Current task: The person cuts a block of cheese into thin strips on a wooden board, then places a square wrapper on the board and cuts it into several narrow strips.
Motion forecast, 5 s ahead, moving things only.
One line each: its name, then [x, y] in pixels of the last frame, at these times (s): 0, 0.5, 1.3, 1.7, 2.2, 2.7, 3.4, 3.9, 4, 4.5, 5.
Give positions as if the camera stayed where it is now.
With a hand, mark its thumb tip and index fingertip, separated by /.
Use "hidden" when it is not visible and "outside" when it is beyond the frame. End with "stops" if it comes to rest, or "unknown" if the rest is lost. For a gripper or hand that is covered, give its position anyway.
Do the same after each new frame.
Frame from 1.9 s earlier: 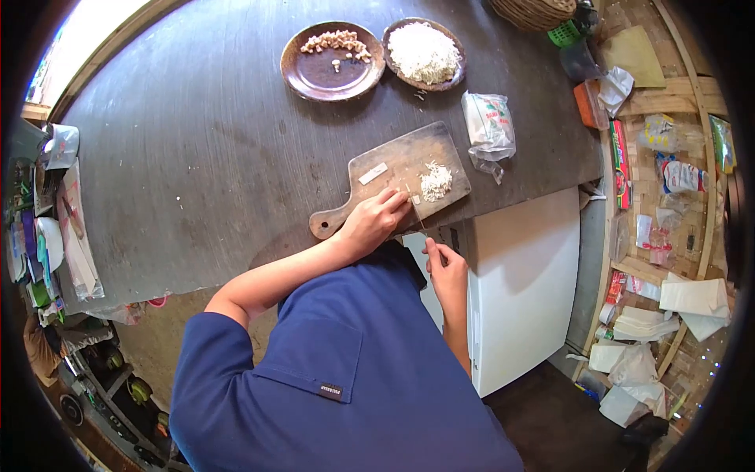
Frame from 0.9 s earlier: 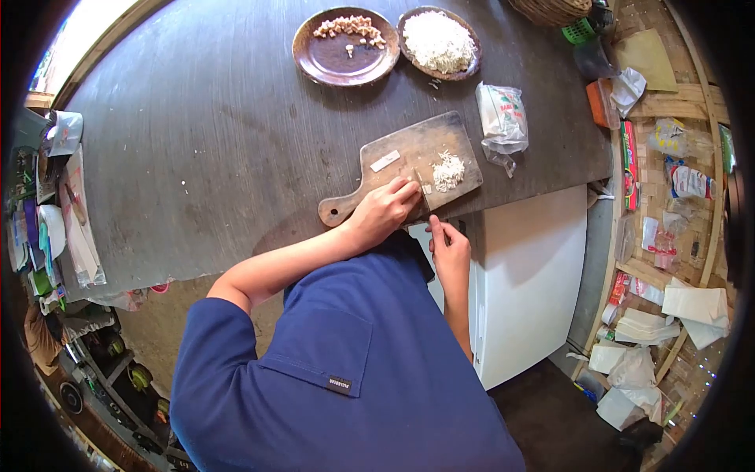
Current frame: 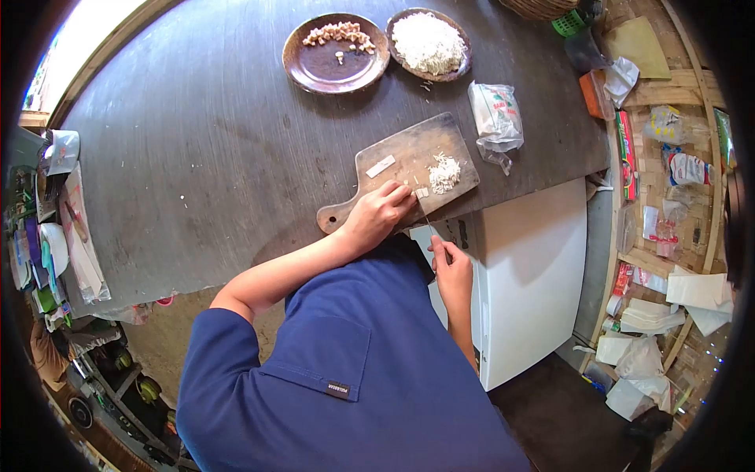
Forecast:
small dark-handled knife: [429, 227] [425, 217] [424, 218] [424, 221] [426, 226] [424, 223] [429, 221] [440, 222] [445, 221] [433, 227] [430, 212]
right hand: [433, 235]/[431, 247] [427, 225]/[426, 236] [427, 224]/[425, 238] [427, 227]/[427, 239] [428, 233]/[430, 243] [426, 227]/[424, 241] [429, 236]/[435, 233] [438, 244]/[447, 231] [441, 246]/[453, 225] [428, 260]/[437, 231] [424, 242]/[432, 214]

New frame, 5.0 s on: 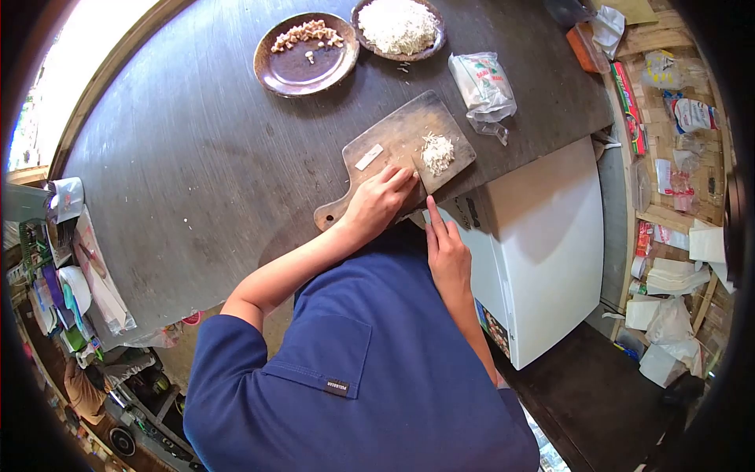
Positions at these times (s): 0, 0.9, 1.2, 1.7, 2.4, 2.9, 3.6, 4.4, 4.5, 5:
small dark-handled knife: [427, 196] [424, 192] [428, 202] [422, 192] [426, 211] [424, 205] [425, 212] [421, 201] stops
right hand: [426, 228]/[429, 197] [424, 222]/[426, 192] [427, 233]/[429, 203] [423, 224]/[425, 194] [426, 243]/[429, 213] [422, 239]/[426, 208] [424, 245]/[426, 216] [421, 233]/[422, 203] stops

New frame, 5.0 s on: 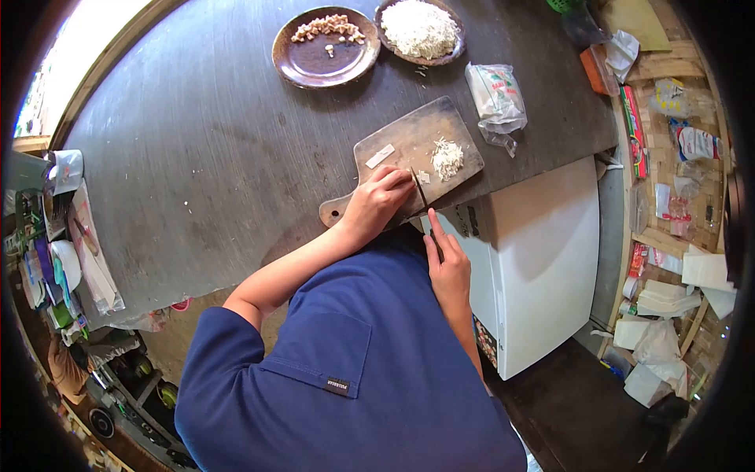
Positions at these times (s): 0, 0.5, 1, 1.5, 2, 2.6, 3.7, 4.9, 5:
small dark-handled knife: [427, 209] [428, 210] [431, 205] [438, 200] [445, 194] [444, 204] [432, 193] [435, 214] [433, 205]
flat pale cheese slice: [380, 156] [380, 156] [380, 156] [380, 155] [381, 154] [402, 172] [425, 183] stops
left hand: [406, 196]/[412, 184] [409, 191]/[411, 184] [401, 182]/[400, 172] [377, 163]/[374, 152] [382, 150]/[373, 135] [401, 184]/[403, 172] [412, 208]/[423, 185] stops
right hand: [425, 238]/[431, 208] [425, 238]/[431, 208] [426, 234]/[437, 204] [446, 226]/[451, 198] [445, 220]/[451, 194] [438, 227]/[453, 201] [431, 223]/[434, 194] [434, 242]/[437, 216] [432, 233]/[435, 206]

